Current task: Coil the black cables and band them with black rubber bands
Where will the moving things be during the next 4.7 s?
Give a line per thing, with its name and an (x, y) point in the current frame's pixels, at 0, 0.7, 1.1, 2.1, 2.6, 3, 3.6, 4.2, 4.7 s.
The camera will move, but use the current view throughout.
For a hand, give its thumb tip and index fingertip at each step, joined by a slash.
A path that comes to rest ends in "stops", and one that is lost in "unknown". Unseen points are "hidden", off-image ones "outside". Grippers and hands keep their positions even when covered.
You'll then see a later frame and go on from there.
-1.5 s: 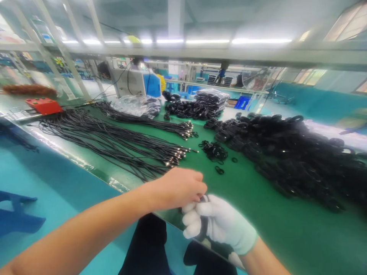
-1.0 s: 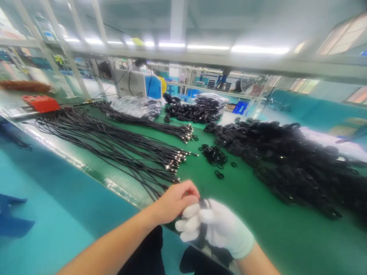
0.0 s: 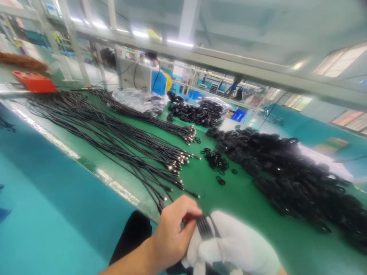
black cable: (206, 230) (212, 235) (210, 226) (218, 209) (213, 210) (217, 206) (227, 204) (241, 195) (249, 187)
black rubber band: hidden hidden hidden hidden hidden hidden hidden (219, 178) (229, 177)
left hand: (194, 219)/(201, 219) (204, 221)/(220, 219) (202, 210)/(217, 214) (208, 193)/(213, 196) (204, 199)/(207, 195) (206, 197)/(210, 198) (214, 175)/(214, 177) (214, 173)/(215, 175) (227, 179)/(225, 183)
right hand: (202, 254)/(191, 267) (205, 258)/outside (245, 231)/(215, 217) (215, 206)/(202, 202) (210, 208)/(202, 214) (212, 215)/(203, 210) (226, 213)/(213, 200) (236, 193)/(229, 186) (237, 183)/(236, 179)

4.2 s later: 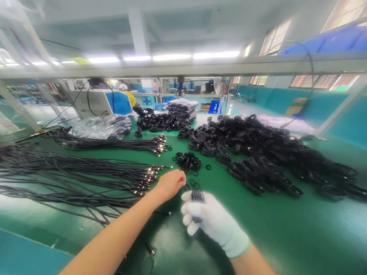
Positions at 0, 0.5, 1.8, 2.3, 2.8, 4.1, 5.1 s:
black cable: (197, 203) (209, 188) (187, 212) (195, 210) (189, 208) (176, 208) (179, 201)
black rubber band: (187, 186) (192, 183) (189, 222) (187, 212) hidden hidden hidden
left hand: (181, 182)/(183, 183) (189, 186)/(189, 191) (188, 235)/(186, 211) (179, 217)/(180, 225) (184, 202)/(196, 194) (168, 204)/(181, 197) (168, 184)/(173, 178)
right hand: (188, 204)/(187, 195) (193, 190)/(198, 182) (179, 227)/(183, 188) (193, 235)/(185, 206) (186, 225)/(175, 210) (173, 228)/(169, 207) (179, 211)/(175, 199)

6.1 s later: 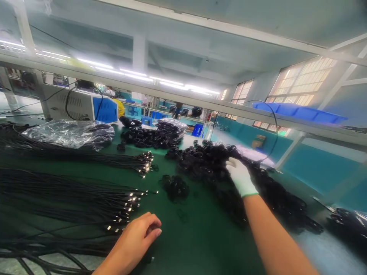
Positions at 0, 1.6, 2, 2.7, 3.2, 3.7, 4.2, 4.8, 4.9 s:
black cable: hidden outside outside (178, 259) (191, 210) outside (189, 263) outside outside
left hand: (159, 227)/(161, 231) outside outside (173, 235)/(175, 243) (148, 225)/(151, 226) unknown

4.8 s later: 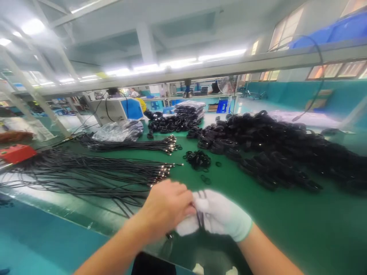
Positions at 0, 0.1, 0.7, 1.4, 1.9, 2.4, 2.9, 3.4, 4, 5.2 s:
black cable: (200, 212) (199, 220) (204, 204) (195, 227) (203, 200) (188, 242) (201, 201) (200, 197) (191, 225) (238, 274)
left hand: (195, 210)/(189, 212) (196, 201)/(190, 199) (174, 198)/(175, 202) (189, 210)/(185, 205) (179, 210)/(180, 217) (181, 225)/(178, 222) (174, 189)/(173, 198) (190, 216)/(187, 226) (185, 210)/(183, 204) (229, 235)/(243, 238)
right hand: (197, 199)/(185, 199) (196, 211)/(178, 212) (208, 190)/(193, 186) (190, 219)/(172, 220) (201, 183)/(191, 177) (181, 234)/(166, 238) (200, 184)/(191, 177) (199, 182)/(191, 175) (185, 212)/(173, 210) (217, 271)/outside

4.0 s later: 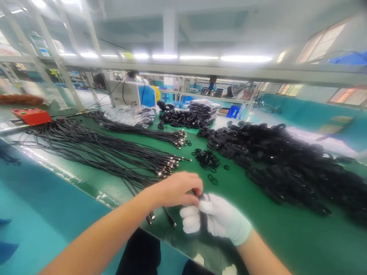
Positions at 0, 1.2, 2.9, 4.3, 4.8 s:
black cable: (204, 215) (263, 269) (229, 273) (247, 244) (232, 251)
left hand: (198, 201)/(197, 195) (255, 231)/(265, 237) (204, 221)/(199, 226) (222, 212)/(220, 220) (213, 230)/(213, 233)
right hand: (201, 202)/(188, 198) (248, 260)/(212, 261) (242, 257)/(192, 234) (286, 251)/(243, 226) (235, 242)/(216, 228)

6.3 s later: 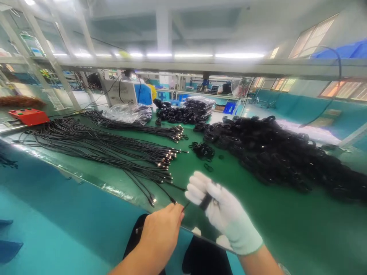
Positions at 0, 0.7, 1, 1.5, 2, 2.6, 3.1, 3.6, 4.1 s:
black cable: (206, 201) (197, 207) (200, 217) (199, 218) (190, 210) (187, 217) (187, 212) (188, 199) (195, 196)
left hand: (178, 213)/(182, 220) (195, 204)/(187, 202) (196, 198)/(189, 200) (193, 196)/(191, 198) (185, 205)/(186, 202) (183, 209)/(196, 202) (187, 213)/(198, 210) (182, 194)/(196, 196) (187, 186)/(196, 177)
right hand: (209, 183)/(200, 176) (191, 199)/(183, 196) (194, 210)/(183, 211) (199, 208)/(189, 208) (185, 223)/(174, 236) (184, 236)/(179, 253) (123, 211)/(126, 210) unknown

